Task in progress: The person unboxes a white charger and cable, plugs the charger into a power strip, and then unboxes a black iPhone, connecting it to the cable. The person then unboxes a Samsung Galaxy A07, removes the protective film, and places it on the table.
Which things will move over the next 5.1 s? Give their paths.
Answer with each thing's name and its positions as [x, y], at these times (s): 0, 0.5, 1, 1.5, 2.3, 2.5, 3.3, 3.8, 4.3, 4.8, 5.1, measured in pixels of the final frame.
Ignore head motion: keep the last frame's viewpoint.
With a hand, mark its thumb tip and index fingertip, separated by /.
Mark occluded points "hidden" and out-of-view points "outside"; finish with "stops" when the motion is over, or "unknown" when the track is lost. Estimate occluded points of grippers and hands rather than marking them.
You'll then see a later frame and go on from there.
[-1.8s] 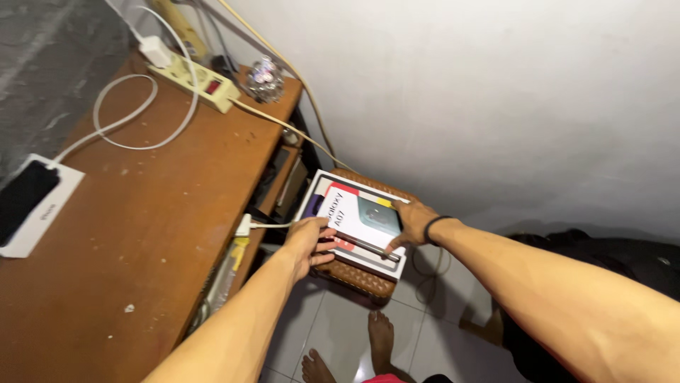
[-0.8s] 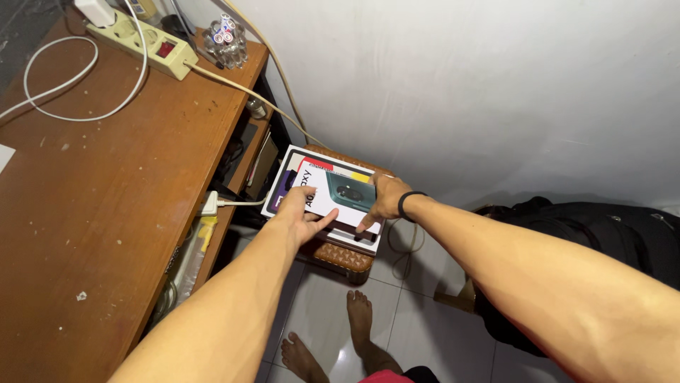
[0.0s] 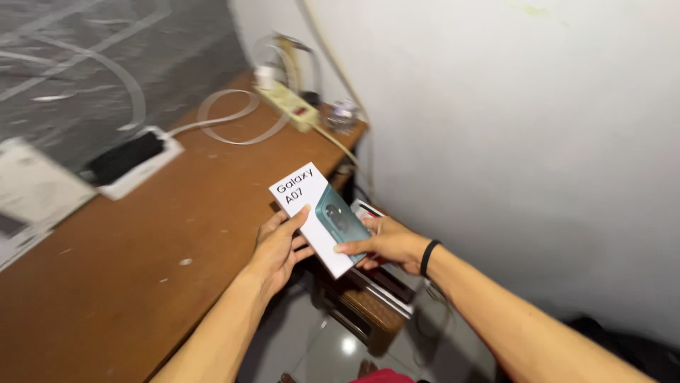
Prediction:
white Galaxy A07 box lid: [322, 219] outside outside outside outside outside outside outside outside outside outside
white phone box base: hidden hidden hidden hidden hidden hidden hidden hidden hidden [7, 269] outside
left hand: [306, 209]/[306, 209] [102, 271]/[119, 264] outside/[24, 279] outside outside outside outside outside outside outside outside
right hand: [340, 251]/[342, 237] [144, 293]/[165, 264] [58, 259]/[89, 269] outside/[31, 258] outside outside outside outside outside outside [73, 162]/[74, 187]

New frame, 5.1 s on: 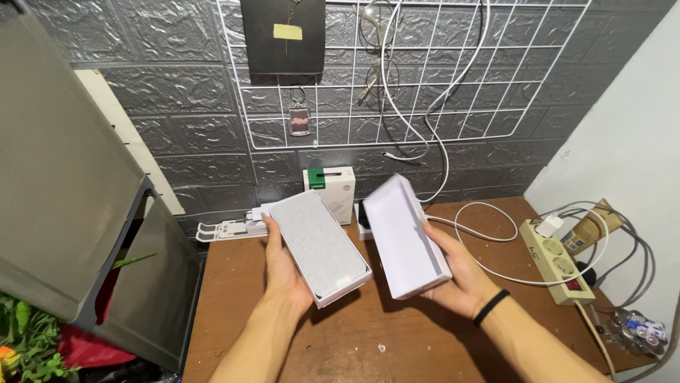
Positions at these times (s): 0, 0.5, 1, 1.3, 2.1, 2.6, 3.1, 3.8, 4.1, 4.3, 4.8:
white Galaxy A07 box lid: [406, 237] [399, 268] [398, 292] [408, 303] stops
white phone box base: [319, 252] [330, 257] [330, 261] [330, 259] [338, 255] [336, 253] [344, 269] [349, 265] [349, 267] [344, 268] [319, 276]
black Samsung Galaxy phone: [319, 245] [328, 249] [328, 252] [328, 252] [335, 245] [338, 242] [337, 230] [345, 224] [342, 223] [343, 226] [366, 205]
white protective phone wrap: [319, 245] [328, 249] [328, 252] [328, 252] [335, 245] [338, 242] [337, 230] [345, 224] [342, 223] [343, 226] [366, 205]
left hand: [264, 215]/[317, 213] [304, 219]/[337, 225] [314, 230]/[340, 233] [315, 229]/[336, 232] [325, 221]/[349, 226] [311, 204]/[347, 214] [300, 202]/[346, 209] [304, 193]/[350, 202] [290, 198]/[347, 203] [288, 202]/[346, 205] [305, 245]/[302, 242]
right hand: [426, 223]/[399, 229] [418, 257]/[402, 268] [416, 286]/[418, 288] [399, 265]/[401, 255] [354, 292]/[361, 286] [350, 281]/[361, 279] [355, 253]/[361, 254] [367, 228]/[375, 214] [374, 227]/[376, 212] [380, 230]/[377, 211] [404, 228]/[388, 210]

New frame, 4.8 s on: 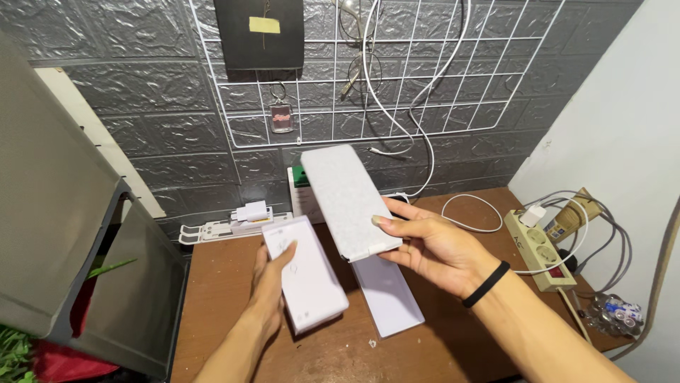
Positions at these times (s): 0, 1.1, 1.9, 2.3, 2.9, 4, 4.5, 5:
white phone box base: [305, 274] [309, 313] [311, 325] stops
black Samsung Galaxy phone: [350, 201] [360, 237] [337, 225] [326, 199] [324, 199] [331, 213] [326, 207] [340, 213]
white protective phone wrap: [350, 201] [360, 237] [337, 225] [326, 199] [324, 199] [331, 213] [326, 207] [340, 213]
left hand: [291, 245]/[288, 241] [297, 293]/[278, 284] [318, 209]/[322, 206] [303, 193]/[306, 185] [296, 191]/[301, 188] [272, 183]/[330, 173] [261, 187]/[319, 163] [257, 189]/[321, 173]
right hand: [388, 223]/[372, 205] [388, 260]/[374, 242] [362, 244]/[365, 224] [364, 230]/[387, 205] [374, 225]/[382, 234] [347, 253]/[346, 220] [368, 240]/[359, 239] [400, 186]/[394, 183]

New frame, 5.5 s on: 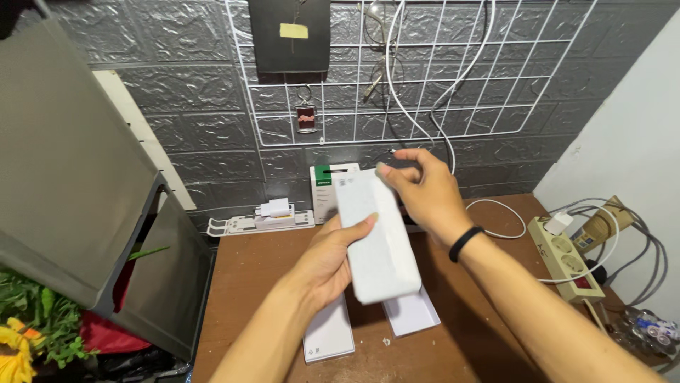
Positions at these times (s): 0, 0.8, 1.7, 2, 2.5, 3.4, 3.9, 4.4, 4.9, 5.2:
black Samsung Galaxy phone: [376, 235] [338, 229] [343, 232] [343, 232] [339, 235] [391, 232] [380, 233] [387, 234] [403, 226] [409, 217]
white protective phone wrap: [376, 235] [338, 229] [345, 231] [348, 231] [344, 233] [396, 224] [383, 229] [377, 229] [375, 222] [356, 219]
left hand: [368, 218]/[377, 209] [341, 213]/[342, 205] [340, 216]/[343, 206] [337, 216]/[341, 208] [334, 218]/[342, 213] [351, 241]/[391, 223] [342, 230]/[333, 177] [348, 214]/[357, 227] [346, 204]/[355, 215] [327, 204]/[338, 211]
right hand: [382, 174]/[394, 158] [372, 249]/[364, 214] [386, 229]/[386, 206] [393, 226]/[397, 210] [392, 238]/[387, 234] [409, 209]/[376, 214] [412, 216]/[387, 210] [406, 221]/[382, 219] [418, 204]/[387, 206] [429, 200]/[399, 203]

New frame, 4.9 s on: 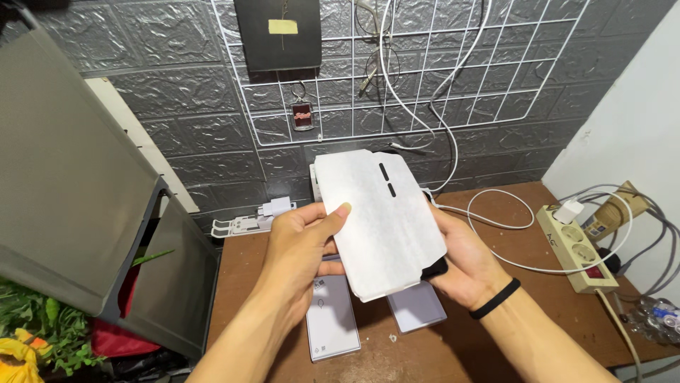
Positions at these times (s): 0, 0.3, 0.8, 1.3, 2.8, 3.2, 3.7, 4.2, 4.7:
black Samsung Galaxy phone: [407, 226] [413, 215] [427, 224] [416, 240] [491, 250] [478, 249] [469, 249] [439, 246] [424, 242]
white protective phone wrap: [377, 223] [357, 222] [256, 256] [247, 279] [402, 270] [415, 273] [402, 267] [380, 260] [380, 260]
left hand: [346, 207]/[356, 218] [326, 208]/[338, 214] [233, 249]/[252, 238] [225, 256]/[255, 243] [403, 258]/[392, 244] [416, 269]/[395, 241] [405, 266]/[383, 240] [389, 302]/[385, 283] [387, 314]/[390, 293]
right hand: [422, 203]/[390, 205] [434, 198]/[403, 201] [459, 208]/[412, 208] [452, 218]/[400, 225] [537, 235]/[469, 228] [525, 235]/[457, 229] [515, 218]/[445, 219] [478, 214]/[413, 218] [464, 205]/[392, 216]

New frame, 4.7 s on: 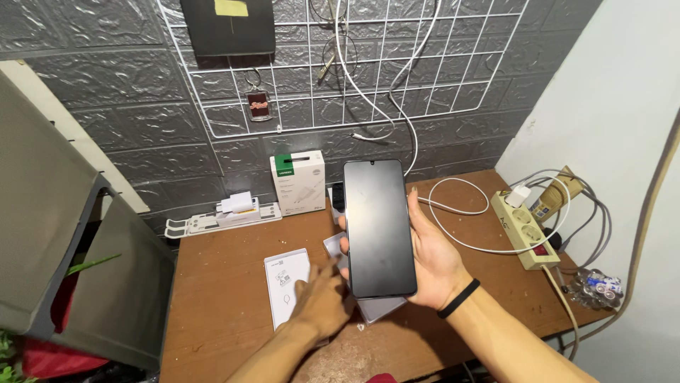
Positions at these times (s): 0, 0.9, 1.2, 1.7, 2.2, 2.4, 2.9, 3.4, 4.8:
black Samsung Galaxy phone: [379, 229] [300, 224] [288, 229] [283, 237] [300, 237] [307, 233] [306, 230] [302, 232] [302, 236]
left hand: [351, 304]/[353, 283] [319, 319]/[312, 284] [316, 324]/[309, 285] [309, 331]/[302, 295] [309, 335]/[301, 297] [310, 334]/[300, 303] [309, 337]/[300, 299] [308, 337]/[301, 300] [316, 330]/[305, 292]
right hand: [415, 190]/[347, 205] [337, 176]/[267, 195] [325, 176]/[252, 201] [322, 183]/[246, 207] [346, 185]/[265, 206] [355, 183]/[273, 204] [353, 179]/[272, 205] [350, 181]/[269, 208] [341, 187]/[267, 213]

